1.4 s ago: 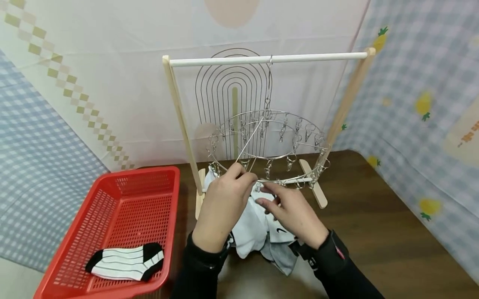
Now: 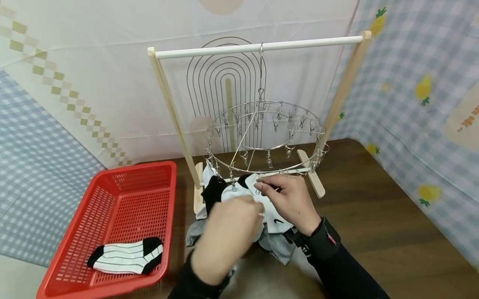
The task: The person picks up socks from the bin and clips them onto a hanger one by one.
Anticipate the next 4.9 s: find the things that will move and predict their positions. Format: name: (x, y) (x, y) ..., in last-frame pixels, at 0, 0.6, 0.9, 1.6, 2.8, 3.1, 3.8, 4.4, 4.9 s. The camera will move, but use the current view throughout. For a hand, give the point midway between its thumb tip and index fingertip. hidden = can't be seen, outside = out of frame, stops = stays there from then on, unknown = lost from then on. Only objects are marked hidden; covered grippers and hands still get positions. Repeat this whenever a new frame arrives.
white sock with black logo: (277, 220) (282, 223) (276, 218) (271, 220) (264, 214) (264, 216) (266, 216) (265, 215) (257, 217)
left hand: (262, 212) (274, 219) (268, 210) (265, 204) (259, 193) (261, 196) (263, 195) (262, 192) (250, 196)
right hand: (260, 184) (263, 186) (266, 185) (272, 185) (269, 182) (270, 181) (270, 181) (267, 183) (303, 171)

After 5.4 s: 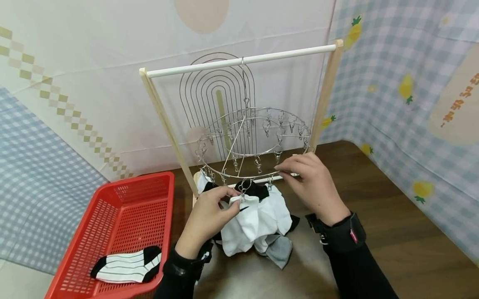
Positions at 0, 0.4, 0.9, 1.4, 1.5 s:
white sock with black logo: (248, 219) (237, 222) stops
left hand: (241, 201) (240, 185) (253, 178) (241, 179) (239, 178)
right hand: (280, 171) (274, 175) (267, 177) (278, 182) (276, 193)

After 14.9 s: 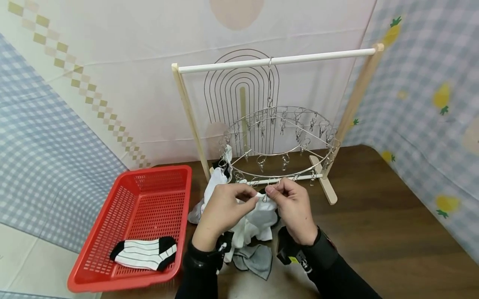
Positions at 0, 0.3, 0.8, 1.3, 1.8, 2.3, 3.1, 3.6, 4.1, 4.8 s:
black sock: (284, 246) (284, 246) (284, 246) (284, 246) (284, 246) (284, 246) (284, 246) (296, 243) (290, 250) (265, 216)
left hand: (260, 199) (262, 194) (253, 195) (251, 191) (262, 178) (253, 178) (251, 187) (289, 227) (282, 239) (256, 202)
right hand: (272, 194) (268, 195) (287, 187) (291, 181) (278, 179) (263, 196) (259, 194) (265, 197) (267, 199) (269, 199)

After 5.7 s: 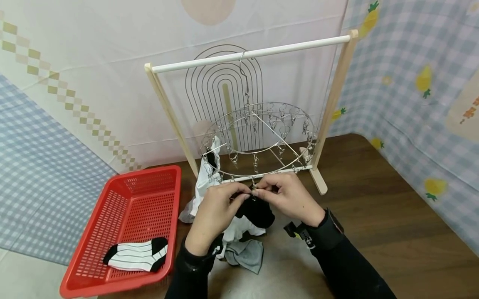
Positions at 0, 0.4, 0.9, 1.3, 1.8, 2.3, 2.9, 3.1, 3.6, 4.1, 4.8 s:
left hand: (251, 193) (249, 196) (242, 196) (251, 178) (256, 178) (245, 179) (238, 180) (239, 180) (240, 180) (240, 180) (239, 191)
right hand: (257, 194) (275, 190) (288, 170) (279, 174) (273, 175) (251, 197) (243, 196) (243, 195) (247, 192) stops

